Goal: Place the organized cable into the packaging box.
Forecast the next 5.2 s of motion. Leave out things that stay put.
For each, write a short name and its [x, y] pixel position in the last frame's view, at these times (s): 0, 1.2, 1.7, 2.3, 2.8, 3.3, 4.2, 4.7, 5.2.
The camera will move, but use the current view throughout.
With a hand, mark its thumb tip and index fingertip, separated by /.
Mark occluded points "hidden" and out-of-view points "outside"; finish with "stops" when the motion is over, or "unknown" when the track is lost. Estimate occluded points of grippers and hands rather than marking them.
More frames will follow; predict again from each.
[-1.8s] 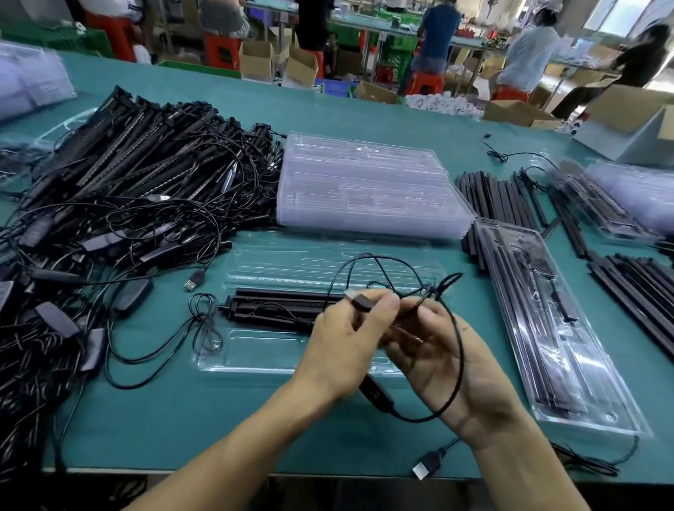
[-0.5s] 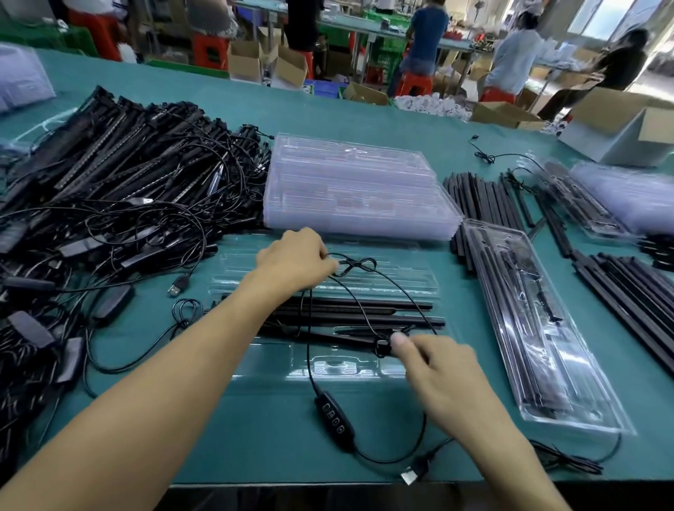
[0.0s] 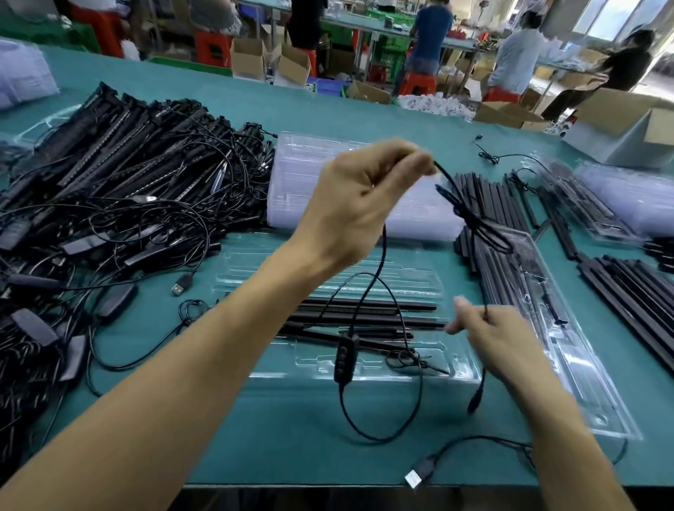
black USB cable with inline controller: [347, 358] [277, 336] [281, 352] [344, 362] stops
left hand: [417, 160]/[427, 176] [76, 287]/[71, 317] [274, 324]/[260, 330] [278, 349]/[260, 338] [334, 373]/[330, 354] [332, 354]/[321, 349] [334, 364]/[329, 360] [324, 366]/[322, 363] [305, 361]/[302, 358]
right hand: [451, 299]/[448, 330] [442, 335]/[443, 334] [309, 349]/[305, 328] [375, 363]/[372, 360] [350, 363]/[344, 352] [353, 353]/[345, 350] [348, 367]/[341, 354] [365, 366]/[356, 360] [412, 351]/[392, 341]

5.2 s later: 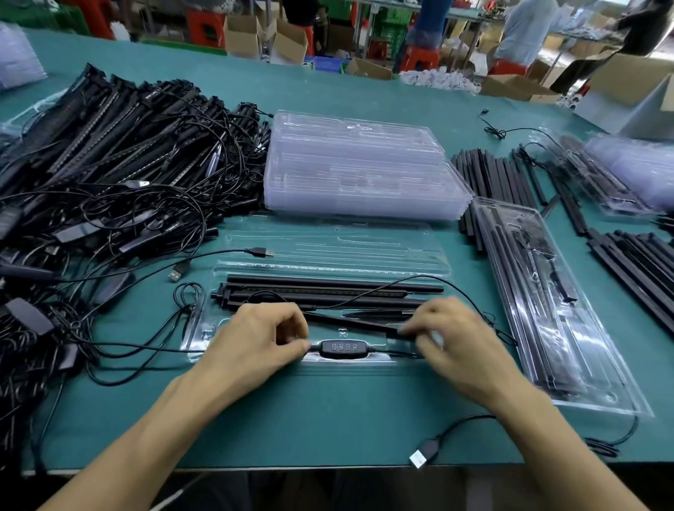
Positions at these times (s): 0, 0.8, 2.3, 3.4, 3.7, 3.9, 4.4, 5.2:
black USB cable with inline controller: [343, 349] [347, 348] [354, 349] [335, 346] [335, 346] [336, 347] [428, 350] [430, 350]
left hand: [307, 345]/[303, 341] [348, 301]/[361, 303] [376, 318]/[374, 317] [439, 345]/[433, 341] [432, 341]/[424, 335] [431, 344]/[426, 308] [429, 348]/[434, 299] [425, 350]/[423, 306]
right hand: [416, 332]/[395, 323] [445, 334]/[433, 334] [456, 348]/[444, 340] [521, 341]/[505, 320] [497, 330]/[460, 313] [513, 331]/[479, 315] [456, 323]/[422, 307] [444, 345]/[431, 341]

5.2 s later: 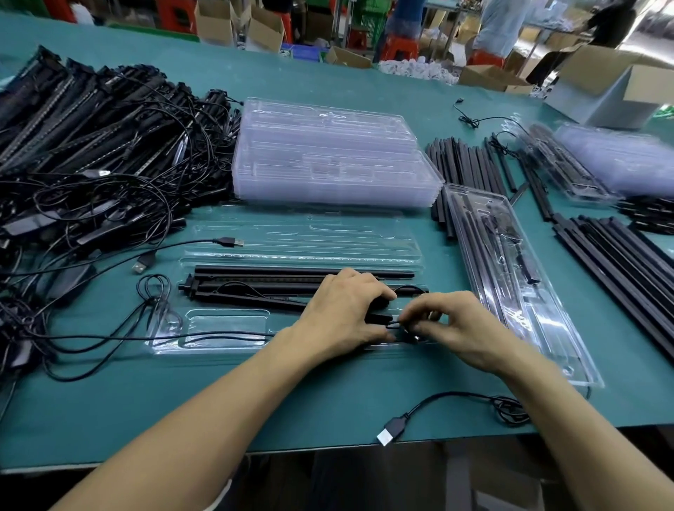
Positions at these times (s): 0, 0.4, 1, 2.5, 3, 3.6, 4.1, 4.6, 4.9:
black USB cable with inline controller: [400, 334] [389, 331] [395, 330] [399, 328] [404, 329] [397, 331] [388, 328] [317, 335] [316, 335]
left hand: [395, 334]/[393, 292] [384, 321]/[391, 305] [380, 323]/[373, 326] [396, 329]/[392, 318] [395, 336]/[393, 321] [391, 335]/[396, 322] [382, 335]/[380, 332] [302, 299]/[301, 281] [306, 307]/[303, 275]
right hand: [413, 328]/[400, 324] [397, 327]/[388, 320] [419, 308]/[405, 273] [416, 319]/[404, 315] [421, 325]/[408, 315] [400, 324]/[390, 322] [398, 331]/[393, 324] [400, 326]/[371, 307] [380, 331]/[365, 317]

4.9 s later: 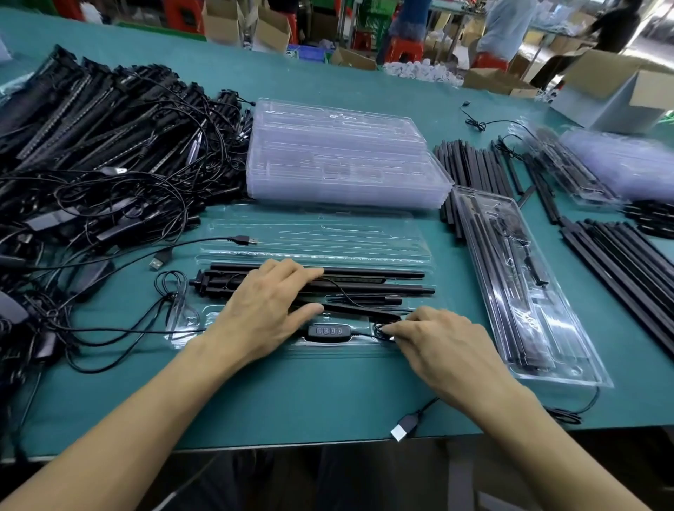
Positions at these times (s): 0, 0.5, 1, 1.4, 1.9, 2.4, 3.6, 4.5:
black USB cable with inline controller: [329, 332] [327, 332] [328, 332] [328, 332] [327, 331] [327, 332] [329, 332] [382, 329]
left hand: [318, 305]/[315, 274] [318, 295]/[314, 293] [331, 300]/[336, 295] [334, 296]/[328, 286] [332, 297]/[316, 298] [331, 297]/[316, 298] [333, 300]/[319, 298] [389, 319]/[382, 300]
right hand: [391, 329]/[376, 316] [376, 332]/[388, 337] [397, 314]/[394, 308] [394, 306]/[392, 305] [388, 321]/[380, 310] [387, 340]/[377, 320] [392, 329]/[390, 327] [405, 333]/[416, 315]

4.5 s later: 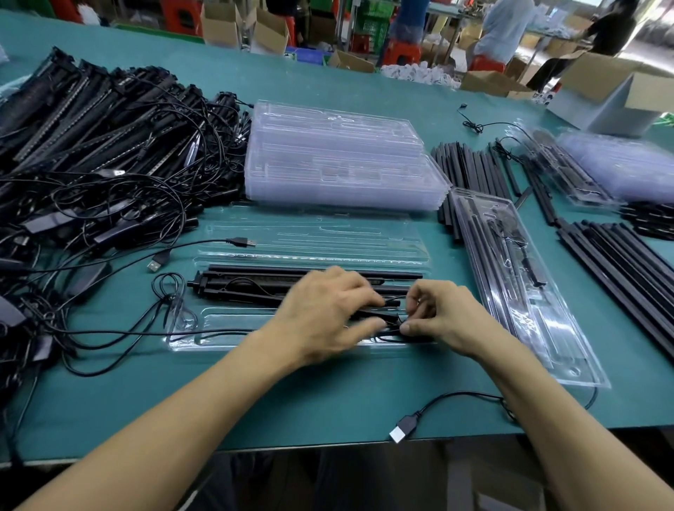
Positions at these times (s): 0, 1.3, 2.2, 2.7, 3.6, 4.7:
black USB cable with inline controller: [379, 331] [325, 333] [325, 335] [326, 335] [326, 335] [329, 347]
black USB cable with tied coil: [168, 294] [168, 294] [166, 292] [165, 291] [130, 273] hidden
left hand: [385, 320]/[379, 301] [188, 236]/[181, 245] [213, 269]/[206, 261] [171, 264]/[174, 274] [77, 263]/[100, 253] [228, 241]/[207, 221]
right hand: [402, 334]/[412, 317] [398, 330]/[386, 308] [398, 325]/[384, 305] [400, 326]/[384, 304] [400, 326]/[383, 303] [406, 342]/[391, 318]

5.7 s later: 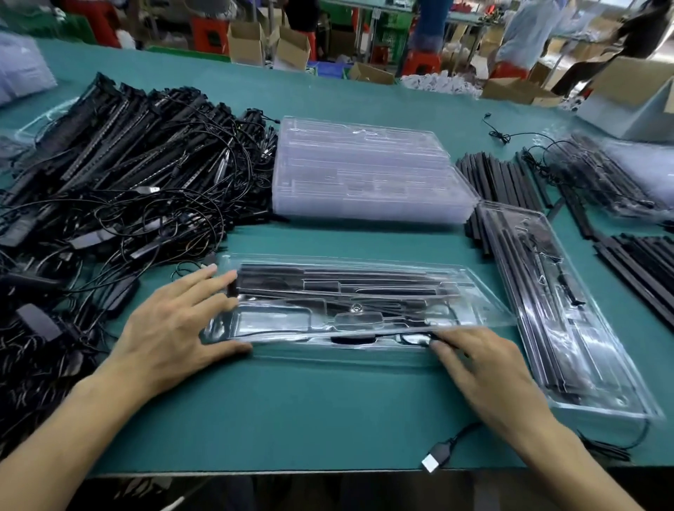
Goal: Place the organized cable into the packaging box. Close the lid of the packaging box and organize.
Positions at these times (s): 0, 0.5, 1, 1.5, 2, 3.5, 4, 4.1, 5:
clear plastic clamshell box with black rods: [353, 306] [351, 305] [340, 303] [339, 302] [341, 303] [342, 304] [339, 305] [339, 306] [346, 304]
left hand: [251, 345]/[232, 312] [268, 344]/[261, 304] [348, 357]/[342, 327] [354, 349]/[347, 320] [354, 350]/[345, 321] [344, 349]/[328, 330] [348, 347]/[342, 323] [351, 345]/[345, 321] [230, 337]/[216, 306]
right hand: [435, 350]/[432, 339] [456, 357]/[455, 320] [482, 331]/[470, 316] [477, 337]/[491, 314] [475, 334]/[488, 316] [355, 321]/[364, 307] [359, 318]/[361, 299] [360, 318]/[360, 300] [352, 356]/[351, 327]

